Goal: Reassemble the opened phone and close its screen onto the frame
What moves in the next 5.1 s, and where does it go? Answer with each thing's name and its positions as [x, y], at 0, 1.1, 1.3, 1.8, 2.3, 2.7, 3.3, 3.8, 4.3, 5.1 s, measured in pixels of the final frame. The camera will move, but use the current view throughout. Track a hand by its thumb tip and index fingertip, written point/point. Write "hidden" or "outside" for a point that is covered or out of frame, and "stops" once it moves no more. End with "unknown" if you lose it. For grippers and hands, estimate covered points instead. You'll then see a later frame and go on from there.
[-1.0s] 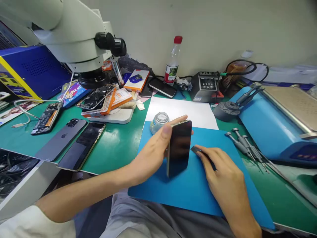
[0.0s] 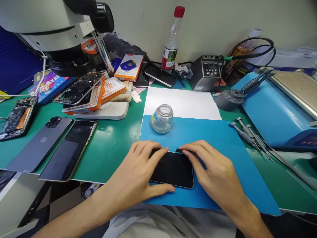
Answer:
thin metal pry blade: [179, 150] [178, 151] [177, 151] [177, 150] [178, 149] [180, 148] [181, 147] [184, 146] [183, 146] [186, 147]
left hand: [172, 186]/[168, 149] [172, 185]/[168, 150] [173, 185]/[168, 151] [171, 182]/[168, 150] [168, 180]/[168, 151] [167, 178]/[168, 150] [168, 179]/[168, 151] stops
right hand: [187, 151]/[181, 150] [186, 154]/[179, 151] [185, 153]/[178, 150] [181, 147]/[176, 151] [182, 146]/[178, 148] [184, 147]/[179, 149] [185, 146]/[181, 149] [186, 146]/[183, 151] [187, 147]/[183, 153] [191, 150]/[195, 160]

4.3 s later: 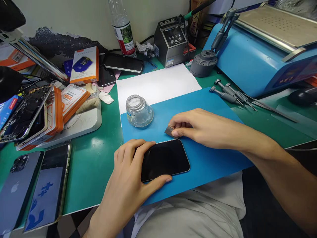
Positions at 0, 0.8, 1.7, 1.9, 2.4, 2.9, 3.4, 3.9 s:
thin metal pry blade: [169, 131] [172, 131] [173, 130] [173, 131] [175, 131] [176, 131] stops
right hand: [172, 131]/[171, 138] [178, 132]/[184, 140] [181, 133]/[188, 139] [179, 132]/[187, 140] [179, 133]/[188, 139] [179, 133]/[190, 141] [179, 135]/[187, 141] [182, 135]/[188, 142]

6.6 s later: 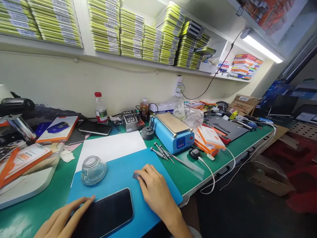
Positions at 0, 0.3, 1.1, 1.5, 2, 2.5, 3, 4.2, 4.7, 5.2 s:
black-screen smartphone with silver frame: hidden [103, 215] [92, 215] [90, 214] [90, 214] [90, 214] [90, 214] [96, 213] stops
thin metal pry blade: [136, 176] [134, 174] [72, 203] [71, 204] [71, 206] [74, 202] [73, 202] [85, 199] [85, 198] [89, 197]
right hand: [140, 176]/[135, 174] [137, 173]/[132, 173] [79, 195]/[76, 200] [78, 197]/[74, 202] [77, 200]/[76, 203] [75, 196]/[79, 205] [75, 195]/[76, 201] [87, 191]/[86, 201] [85, 192]/[88, 201] [91, 190]/[92, 200]

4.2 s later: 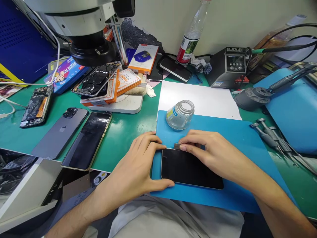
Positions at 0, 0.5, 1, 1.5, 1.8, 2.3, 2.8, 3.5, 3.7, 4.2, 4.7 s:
black-screen smartphone with silver frame: [191, 169] [191, 169] [191, 169] [192, 169] [191, 170] [191, 170] [193, 173] [215, 173] [197, 172] [194, 175] [189, 170]
thin metal pry blade: [177, 147] [177, 147] [180, 147] [184, 148] [186, 148] [190, 148] [228, 150] [234, 153] [236, 153] [224, 156] [200, 154]
left hand: [171, 181]/[165, 149] [171, 181]/[166, 149] [171, 182]/[165, 149] [171, 181]/[165, 149] [170, 180]/[166, 149] [168, 177]/[167, 150] [169, 183]/[174, 152] [229, 124]/[229, 125] [243, 144]/[214, 153] [201, 203]/[202, 152] [176, 180]/[177, 148]
right hand: [181, 142]/[176, 148] [179, 142]/[178, 150] [184, 143]/[180, 151] [190, 145]/[184, 151] [190, 143]/[186, 152] [193, 142]/[191, 150] [237, 154]/[226, 148] [243, 156]/[231, 151] [245, 157]/[232, 150] [233, 158]/[227, 156] [207, 155]/[203, 155]

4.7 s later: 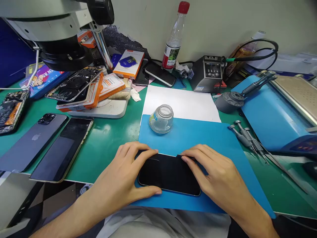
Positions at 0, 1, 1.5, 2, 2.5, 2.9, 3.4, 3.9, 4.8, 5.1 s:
thin metal pry blade: [179, 156] [172, 151] [154, 149] [154, 148] [154, 149] [156, 149] [189, 148] [183, 156] [183, 154] [184, 154]
left hand: [157, 184]/[157, 151] [160, 192]/[156, 149] [161, 193]/[153, 144] [162, 194]/[152, 144] [162, 193]/[152, 143] [161, 190]/[153, 144] [157, 184]/[152, 146] [157, 183]/[154, 149] [154, 178]/[153, 152] [153, 177]/[153, 152]
right hand: [185, 157]/[182, 157] [177, 148]/[173, 151] [160, 146]/[154, 148] [158, 147]/[154, 150] [159, 147]/[156, 151] [157, 144]/[157, 152] [191, 146]/[188, 150] [189, 153]/[183, 159] stops

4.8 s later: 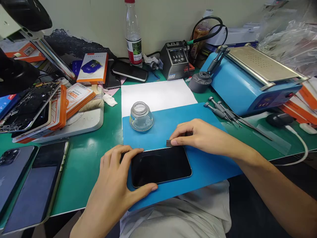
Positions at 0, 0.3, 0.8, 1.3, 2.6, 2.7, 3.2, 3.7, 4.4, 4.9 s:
black-screen smartphone with silver frame: [161, 166] [161, 166] [160, 167] [161, 167] [161, 168] [161, 167] [160, 168] [160, 168] [169, 159] [173, 160]
thin metal pry blade: [169, 143] [170, 142] [173, 140] [178, 137] [183, 139] [183, 138] [183, 139] [183, 140] [187, 134] [194, 136]
left hand: [149, 175]/[141, 150] [148, 174]/[141, 151] [148, 175]/[140, 151] [149, 175]/[140, 151] [152, 176]/[140, 151] [152, 176]/[140, 151] [153, 177]/[140, 151] [153, 177]/[142, 150] [172, 166]/[171, 142] [173, 165]/[175, 144]
right hand: [171, 140]/[170, 146] [173, 141]/[171, 146] [175, 140]/[177, 146] [177, 139]/[188, 147] [180, 141]/[203, 147] [180, 141]/[203, 147] [181, 143]/[200, 151] [181, 142]/[203, 149] [187, 137]/[191, 148] [191, 141]/[197, 152]

